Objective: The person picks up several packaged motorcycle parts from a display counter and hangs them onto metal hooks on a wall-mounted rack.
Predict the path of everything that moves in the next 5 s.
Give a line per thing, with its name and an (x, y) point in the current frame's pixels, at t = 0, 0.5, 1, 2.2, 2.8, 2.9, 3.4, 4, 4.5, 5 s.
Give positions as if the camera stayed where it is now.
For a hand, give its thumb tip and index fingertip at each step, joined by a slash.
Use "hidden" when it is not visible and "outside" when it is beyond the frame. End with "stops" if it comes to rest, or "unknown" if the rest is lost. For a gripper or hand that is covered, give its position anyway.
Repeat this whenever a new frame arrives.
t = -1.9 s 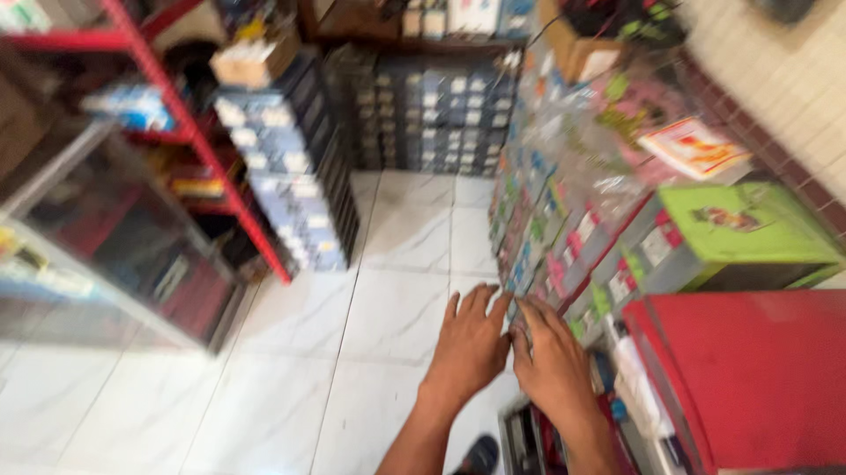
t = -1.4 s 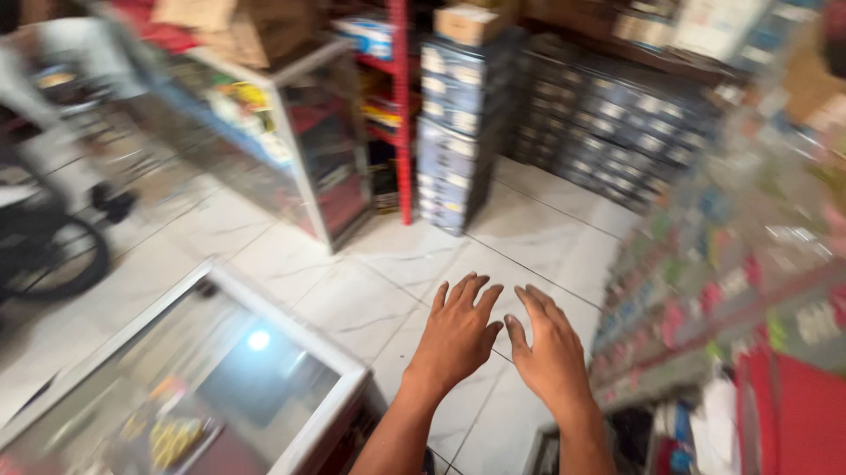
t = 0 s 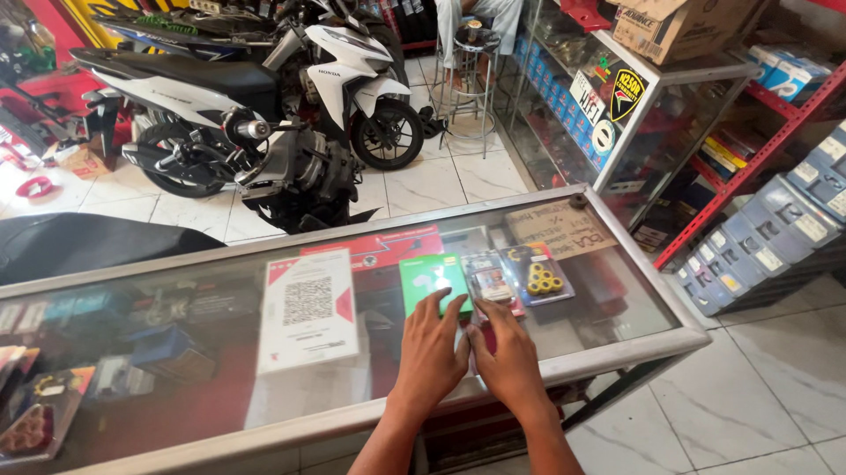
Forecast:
green earbuds box: (434, 284) (428, 291) (425, 295) (795, 438) outside outside outside outside outside hidden
left hand: (467, 334)/(462, 292) (424, 319)/(386, 288) (418, 327)/(409, 300) (795, 408)/(791, 405) outside outside outside outside outside unknown
right hand: (472, 328)/(477, 298) (440, 332)/(455, 306) (443, 335)/(461, 302) (820, 415)/(813, 408) outside outside outside outside outside unknown

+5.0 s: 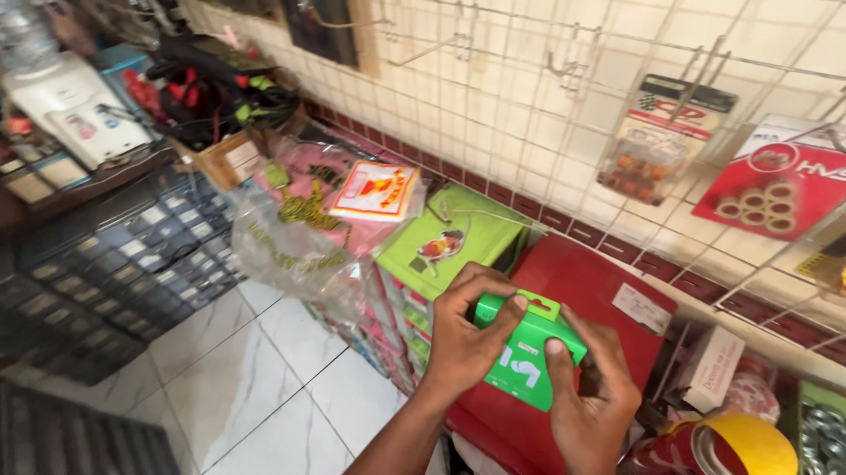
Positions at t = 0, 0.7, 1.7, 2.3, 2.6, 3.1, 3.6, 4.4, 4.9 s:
green earbuds box: (525, 351) (539, 195) (552, 141) (562, 119) (559, 120) (562, 123) (560, 124) stops
left hand: (524, 299)/(516, 298) (518, 91)/(522, 84) (550, 59)/(554, 56) (553, 57)/(550, 54) (550, 56)/(544, 51) (530, 94)/(508, 51) (525, 127)/(503, 76) (510, 152)/(486, 103) (486, 224)/(477, 177)
right hand: (553, 343)/(567, 309) (570, 125)/(585, 90) (577, 88)/(588, 67) (563, 99)/(571, 63) (558, 101)/(564, 65) (552, 132)/(579, 82) (543, 162)/(569, 114) (527, 190)/(552, 149) (496, 236)/(496, 197)

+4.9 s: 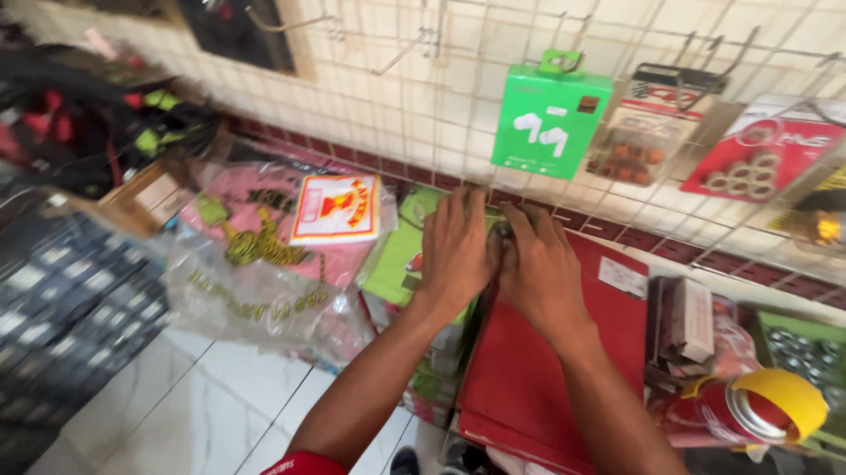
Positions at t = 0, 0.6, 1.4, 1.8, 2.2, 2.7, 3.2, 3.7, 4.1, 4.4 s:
left hand: (496, 234)/(481, 186) (461, 352)/(443, 312) outside outside outside outside unknown
right hand: (513, 246)/(507, 205) (484, 365)/(462, 312) outside outside outside outside unknown

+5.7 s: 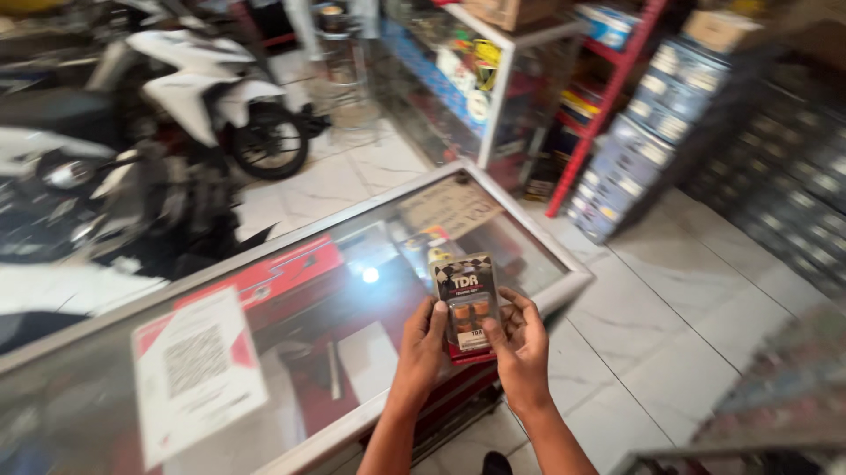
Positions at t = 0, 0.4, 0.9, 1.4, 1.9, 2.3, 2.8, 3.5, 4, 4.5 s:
checkered TDR roller pack: (468, 307) (554, 315) (704, 329) (823, 374) outside outside outside outside outside outside
left hand: (442, 303)/(457, 305) (556, 273)/(552, 260) (740, 287)/(741, 275) outside outside outside outside outside outside outside
right hand: (487, 320)/(498, 292) (575, 323)/(588, 297) (750, 311)/(745, 304) outside outside outside outside outside outside outside

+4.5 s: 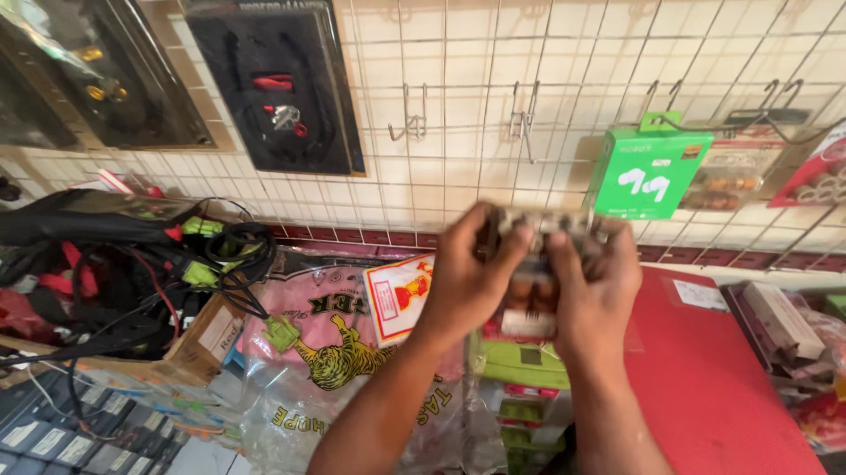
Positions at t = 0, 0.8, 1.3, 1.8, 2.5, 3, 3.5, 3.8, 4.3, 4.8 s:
checkered TDR roller pack: (535, 274) (520, 180) (517, 147) (518, 146) (517, 147) (522, 151) (522, 151) (522, 151) hidden hidden
left hand: (530, 229)/(517, 237) (511, 137)/(505, 137) (511, 113)/(489, 105) (511, 115)/(480, 98) (510, 156)/(490, 134) (532, 254)/(537, 211) (554, 363)/(551, 313) (519, 432)/(510, 384) outside outside
right hand: (559, 237)/(577, 223) (538, 145)/(556, 138) (535, 121)/(560, 116) (532, 123)/(563, 118) (526, 162)/(570, 131) (550, 254)/(566, 228) (566, 371)/(562, 321) (532, 431)/(523, 383) outside outside

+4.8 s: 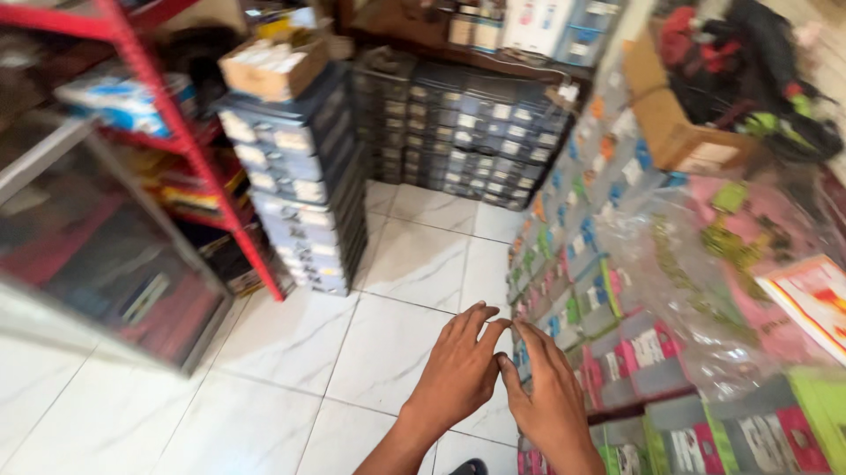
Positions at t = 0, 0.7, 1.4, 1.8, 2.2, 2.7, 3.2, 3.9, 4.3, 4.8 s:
left hand: (492, 359)/(506, 321) (373, 460)/(352, 425) outside outside outside unknown
right hand: (504, 360)/(520, 320) (386, 440)/(377, 394) outside outside outside unknown

